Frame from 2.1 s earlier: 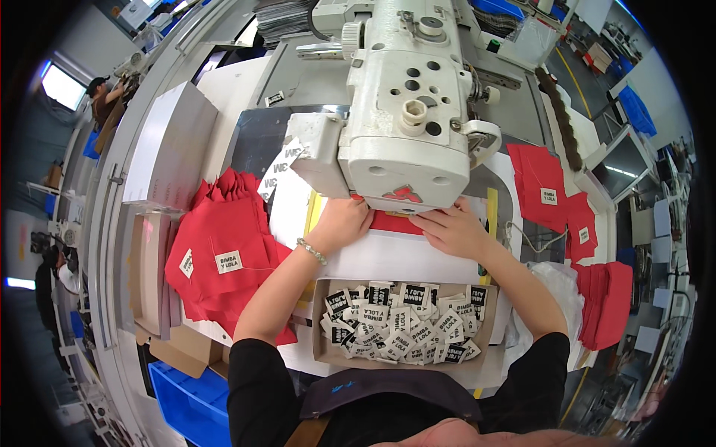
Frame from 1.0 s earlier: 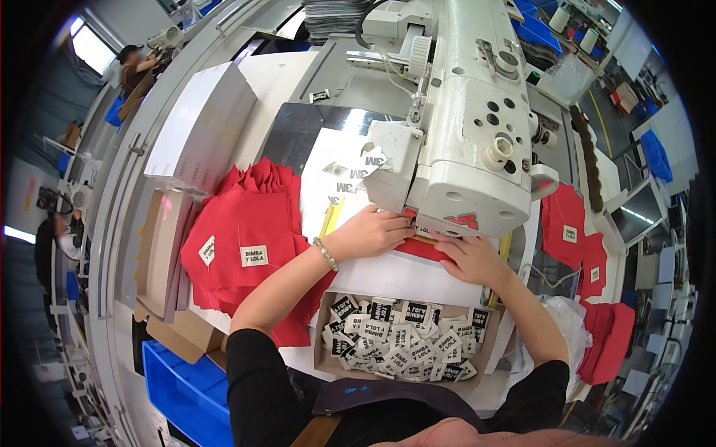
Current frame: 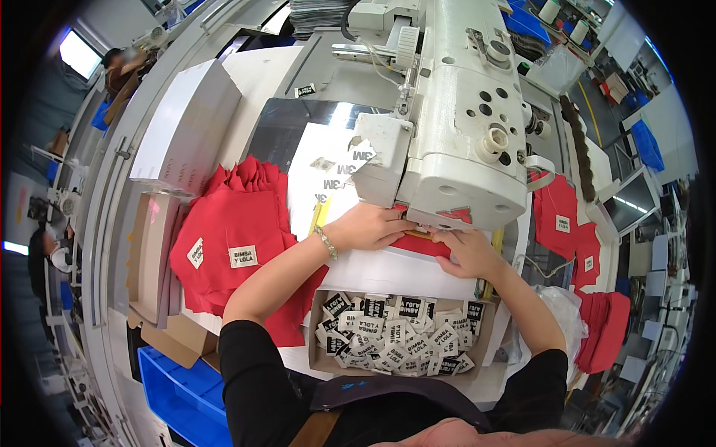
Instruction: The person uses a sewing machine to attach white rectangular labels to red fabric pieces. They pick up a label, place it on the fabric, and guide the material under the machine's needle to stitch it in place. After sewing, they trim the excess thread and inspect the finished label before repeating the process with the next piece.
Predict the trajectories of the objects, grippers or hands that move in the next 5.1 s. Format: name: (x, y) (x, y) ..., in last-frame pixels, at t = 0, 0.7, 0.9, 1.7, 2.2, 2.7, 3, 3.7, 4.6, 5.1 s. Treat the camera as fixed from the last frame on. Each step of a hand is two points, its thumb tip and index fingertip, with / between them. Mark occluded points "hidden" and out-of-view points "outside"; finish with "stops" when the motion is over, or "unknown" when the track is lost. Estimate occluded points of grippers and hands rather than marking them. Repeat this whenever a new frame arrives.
red fabric piece with white label: (421, 238) (417, 238) (414, 238) (413, 237) (413, 238) (412, 226) (413, 226) (429, 236) (432, 238) (421, 253)
left hand: (398, 235)/(413, 227) (397, 236)/(410, 228) (393, 237)/(403, 227) (390, 238)/(410, 228) (392, 235)/(412, 228) (391, 220)/(391, 211) (393, 221)/(392, 213) (387, 239)/(394, 230) (389, 248)/(400, 239) (374, 276)/(389, 268)
right hand: (441, 259)/(436, 240) (438, 261)/(434, 241) (437, 261)/(434, 241) (436, 258)/(433, 242) (436, 258)/(432, 245) (445, 242)/(449, 238) (440, 242)/(446, 238) (468, 257)/(466, 252) (467, 262)/(464, 258) (463, 285)/(462, 282)

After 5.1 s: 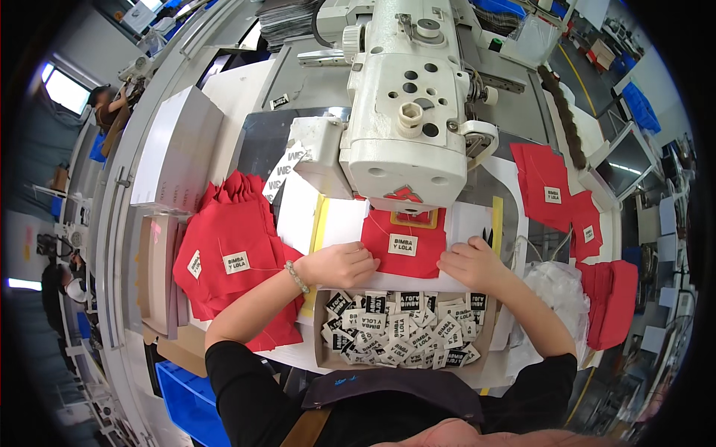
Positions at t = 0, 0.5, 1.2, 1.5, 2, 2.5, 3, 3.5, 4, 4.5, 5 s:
red fabric piece with white label: (404, 241) (400, 240) (401, 240) (389, 237) (346, 272) (337, 257) (326, 242) (384, 281) (398, 287) (400, 285) (411, 283)
black and green thread snips: (488, 239) (484, 252) (507, 234) (471, 236) (389, 244) (403, 247) (407, 270) hidden hidden hidden hidden
left hand: (361, 269)/(374, 260) (345, 260)/(365, 254) (353, 259)/(367, 254) (356, 267)/(365, 262) (340, 328)/(354, 317) (309, 257)/(310, 252) (300, 236)/(303, 232) (349, 354)/(349, 345) (357, 356)/(357, 342) (354, 329)/(340, 303) (389, 322)/(370, 257)
right hand: (451, 268)/(449, 265) (480, 267)/(502, 258) (518, 236)/(517, 227) (477, 243)/(471, 226) (417, 248)/(403, 231) (419, 251)/(417, 229) (409, 281)/(406, 270) (429, 255)/(391, 260) (449, 290)/(407, 276) (452, 289)/(412, 274) (468, 292)/(425, 275)

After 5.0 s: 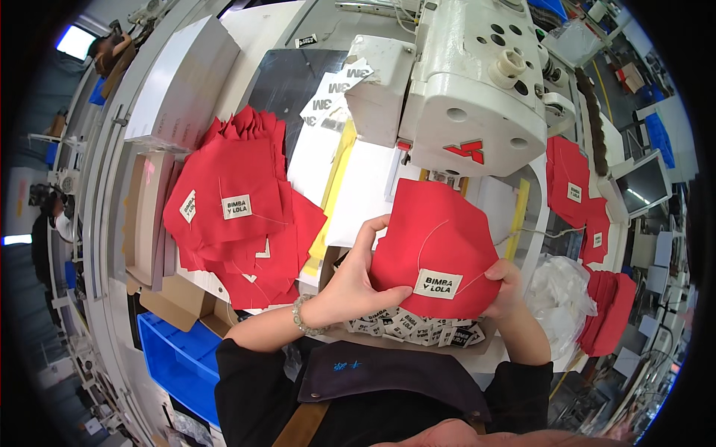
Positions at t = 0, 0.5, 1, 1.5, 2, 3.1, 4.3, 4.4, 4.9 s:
red fabric piece with white label: (436, 253) (436, 250) (437, 250) (436, 253) (431, 258) (430, 266) (427, 257) (429, 258) (423, 250)
left hand: (410, 292)/(397, 217) (411, 290)/(396, 209) (416, 295)/(400, 214) (416, 297)/(405, 228) (410, 294)/(401, 222) (411, 284)/(399, 219) (405, 281)/(391, 211) (406, 281)/(392, 212) (404, 262)/(384, 204)
right hand: (491, 273)/(448, 246) (494, 269)/(448, 243) (495, 269)/(452, 244) (489, 269)/(447, 246) (488, 277)/(445, 253) (485, 278)/(441, 254) (450, 282)/(454, 232) (450, 281)/(455, 232) (443, 298)/(452, 234)

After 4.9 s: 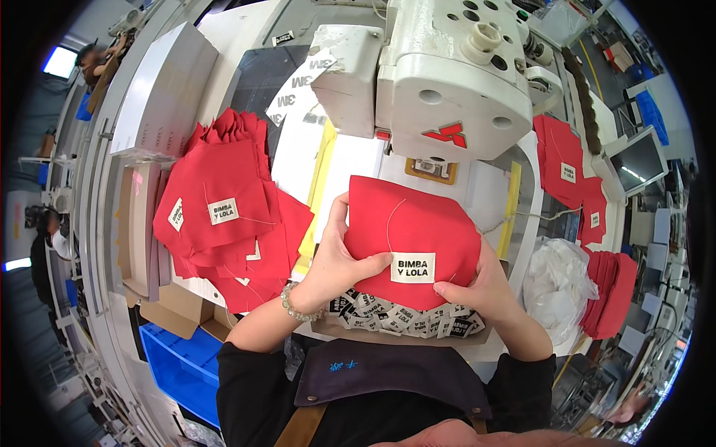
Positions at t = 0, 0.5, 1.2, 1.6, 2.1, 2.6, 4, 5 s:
red fabric piece with white label: (413, 241) (417, 237) (423, 227) (441, 255) (448, 256) (445, 258) (447, 254) (445, 276)
left hand: (394, 255)/(369, 197) (387, 249)/(365, 186) (417, 257)/(438, 206) (424, 274)/(433, 245) (411, 260)/(413, 256) (418, 268)/(426, 263) (413, 275)/(419, 268) (401, 293)/(428, 279)
right hand: (437, 290)/(443, 223) (444, 282)/(451, 218) (430, 293)/(436, 228) (465, 257)/(446, 231) (471, 256)/(450, 232) (469, 255)/(445, 232) (477, 264)/(452, 239) (480, 264)/(442, 247)

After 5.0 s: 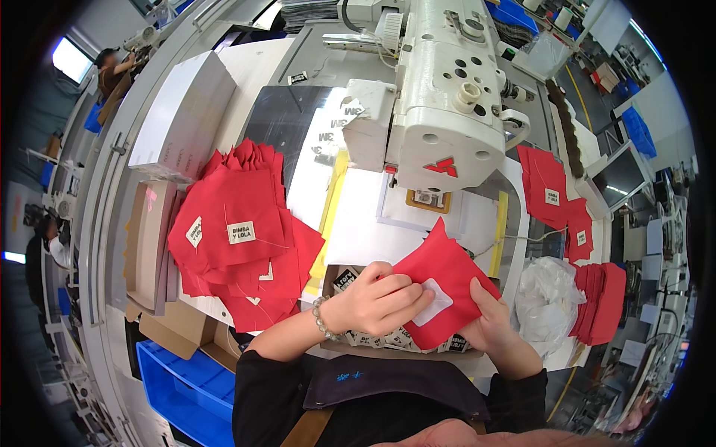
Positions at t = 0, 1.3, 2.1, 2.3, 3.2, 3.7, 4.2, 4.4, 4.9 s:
red fabric piece with white label: (443, 286) (437, 291) (173, 239) (173, 239) hidden hidden hidden hidden hidden
thin white backing sheet: hidden hidden hidden hidden hidden hidden (551, 336) (552, 338) (454, 295)
thin white backing sheet: hidden hidden hidden hidden hidden hidden (552, 336) (553, 339) (457, 294)
left hand: (405, 306)/(429, 290) (411, 279)/(423, 280) (151, 284)/(134, 291) (224, 241)/(207, 226) (393, 285)/(412, 289) (393, 287)/(410, 291) (401, 289)/(417, 294) (428, 295)/(441, 290) (449, 289)/(459, 271)
right hand: (473, 276)/(439, 265) (467, 266)/(429, 260) (466, 299)/(466, 276) (479, 262)/(482, 247) (547, 320)/(551, 312) (543, 346)/(551, 337) (551, 327)/(554, 322) (545, 325)/(547, 322) (469, 298)/(465, 299)

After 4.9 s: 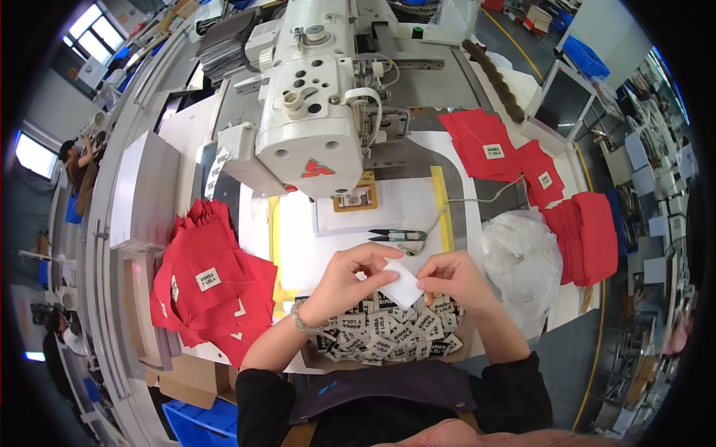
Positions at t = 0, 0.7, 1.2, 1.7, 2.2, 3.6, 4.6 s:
thin white backing sheet: (403, 284) (403, 277) (374, 242) (356, 229) (371, 221) (355, 218) (357, 209)
thin white backing sheet: (405, 282) (407, 273) (431, 205) (426, 192) (415, 189) hidden hidden
left hand: (394, 279)/(400, 259) (389, 281)/(397, 258) (359, 243)/(358, 243) (337, 231)/(340, 228) (352, 231)/(359, 226) (338, 242)/(335, 219) (373, 240)/(374, 203)
right hand: (420, 282)/(417, 284) (415, 263)/(415, 269) (444, 199)/(446, 203) (438, 188)/(443, 183) (389, 225)/(385, 219) (382, 233)/(370, 207) (408, 242)/(403, 218)

